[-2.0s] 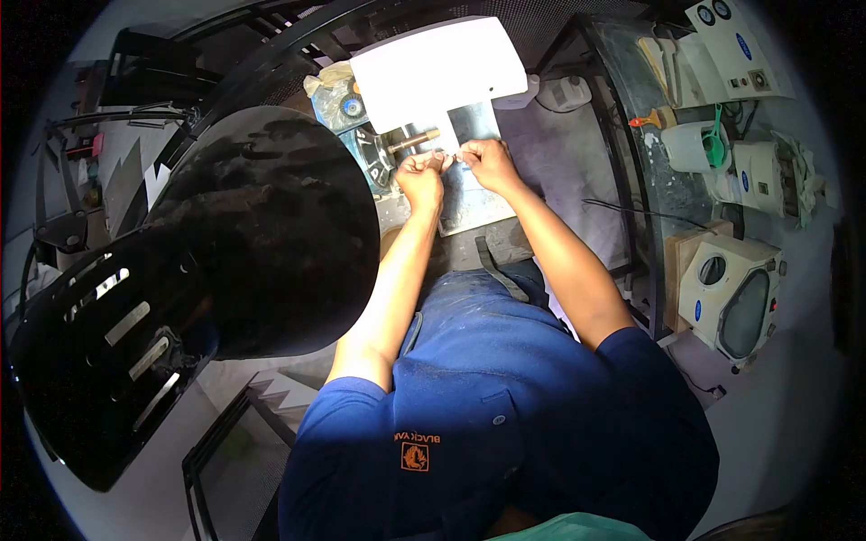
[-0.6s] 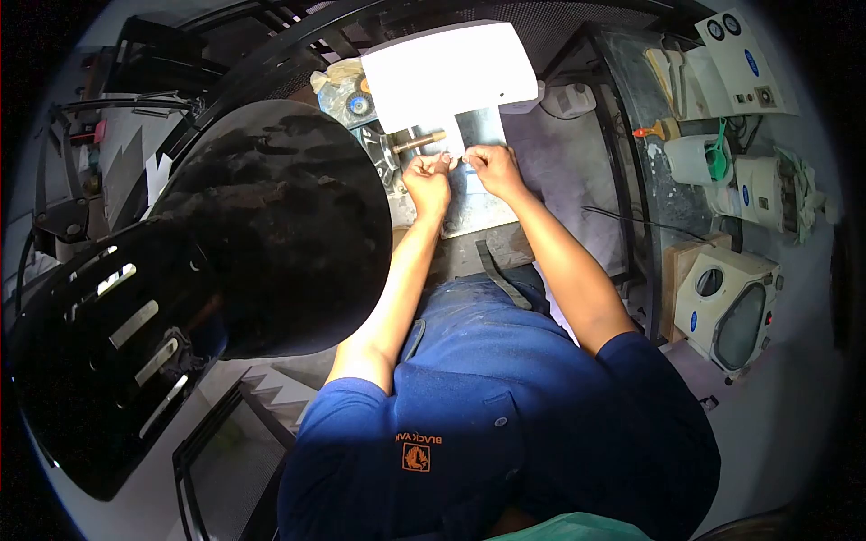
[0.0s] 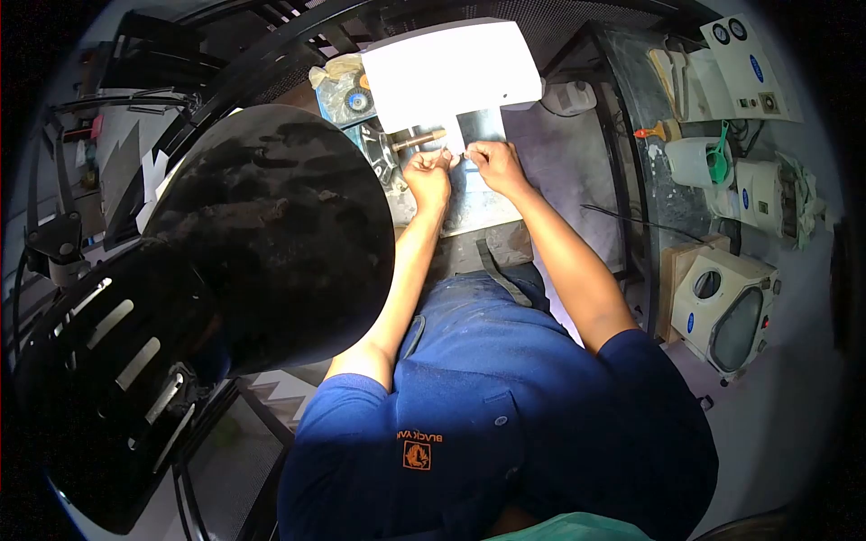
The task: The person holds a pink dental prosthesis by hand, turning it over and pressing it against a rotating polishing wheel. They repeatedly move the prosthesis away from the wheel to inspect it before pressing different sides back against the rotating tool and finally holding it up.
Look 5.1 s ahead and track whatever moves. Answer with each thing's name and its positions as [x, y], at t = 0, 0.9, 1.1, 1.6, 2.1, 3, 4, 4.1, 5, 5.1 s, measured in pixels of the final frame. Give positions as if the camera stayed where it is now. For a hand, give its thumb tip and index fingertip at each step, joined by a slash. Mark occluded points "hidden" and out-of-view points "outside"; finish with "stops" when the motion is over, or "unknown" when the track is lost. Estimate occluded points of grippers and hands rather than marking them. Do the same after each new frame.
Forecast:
pink dental prosthesis: [455, 158] [453, 158] [455, 160] [456, 161] [451, 158] [453, 159] hidden hidden [363, 263] [381, 252]
left hand: [447, 148]/[444, 149] [443, 146]/[440, 147] [446, 150]/[443, 151] [447, 151]/[445, 153] [442, 147]/[440, 148] [443, 148]/[441, 149] [387, 226]/[382, 219] [382, 230]/[376, 222] [355, 259]/[345, 251] [349, 258]/[336, 243]
right hand: [471, 150]/[470, 147] [468, 153]/[469, 156] [469, 152]/[468, 153] [472, 152]/[469, 146] [469, 153]/[470, 154] [468, 154]/[467, 154] [432, 222]/[422, 218] [425, 232]/[414, 224] [381, 255]/[375, 247] [396, 239]/[396, 234]

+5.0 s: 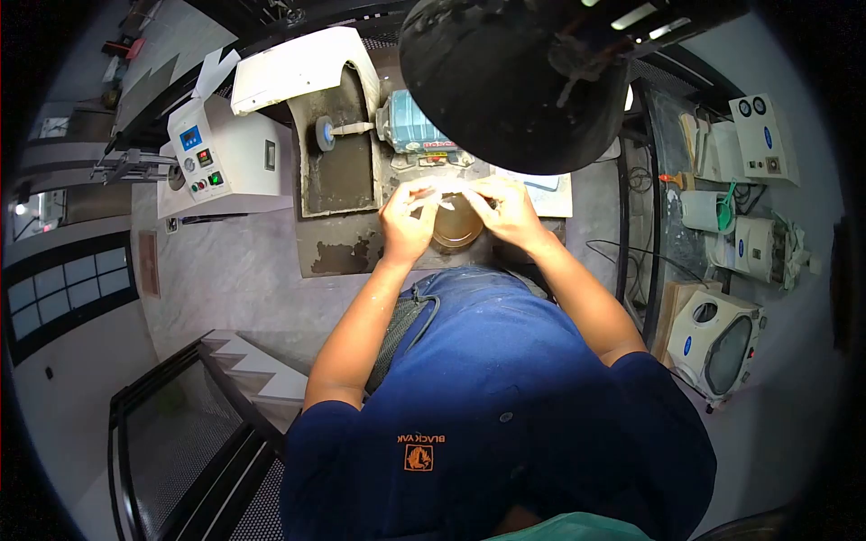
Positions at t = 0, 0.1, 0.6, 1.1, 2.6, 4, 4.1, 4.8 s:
pink dental prosthesis: [447, 197] [451, 203] [450, 204] [480, 189] [534, 150] stops
left hand: [436, 195]/[430, 183] [427, 195]/[420, 175] [415, 195]/[413, 181] [466, 184]/[469, 182] [525, 141]/[525, 140] [532, 144]/[533, 142] stops
right hand: [471, 193]/[468, 184] [471, 194]/[470, 190] [459, 209]/[464, 213] [500, 185]/[499, 182] [538, 135]/[539, 135] stops

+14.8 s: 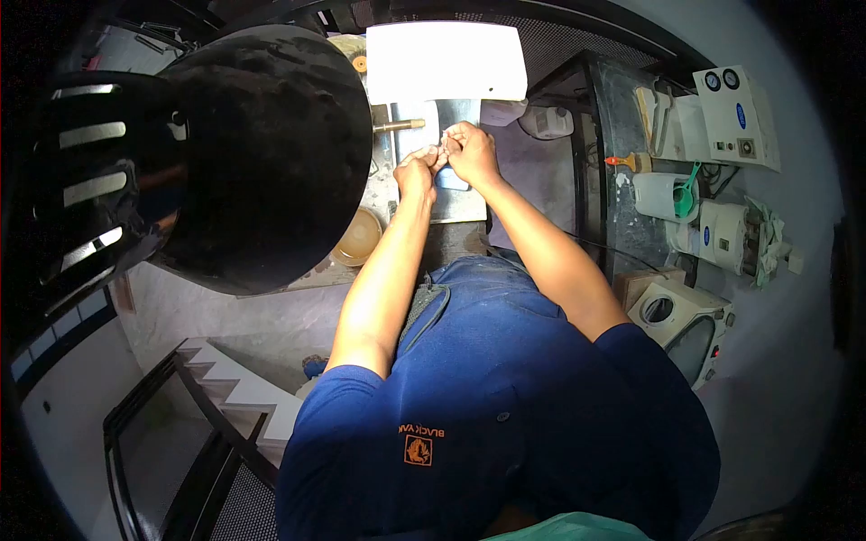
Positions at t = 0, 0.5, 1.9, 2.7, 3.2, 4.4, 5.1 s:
pink dental prosthesis: [444, 149] [443, 149] [402, 201] [425, 189] [430, 184] [431, 157] [428, 152]
left hand: [432, 145]/[433, 143] [433, 146]/[433, 141] [381, 203]/[380, 192] [399, 190]/[400, 176] [407, 184]/[409, 173] [420, 150]/[429, 150] [419, 147]/[428, 146]
right hand: [450, 134]/[450, 134] [448, 139]/[450, 136] [421, 203]/[424, 189] [448, 195]/[448, 182] [449, 187]/[446, 178] [439, 149]/[437, 154] [434, 146]/[431, 147]

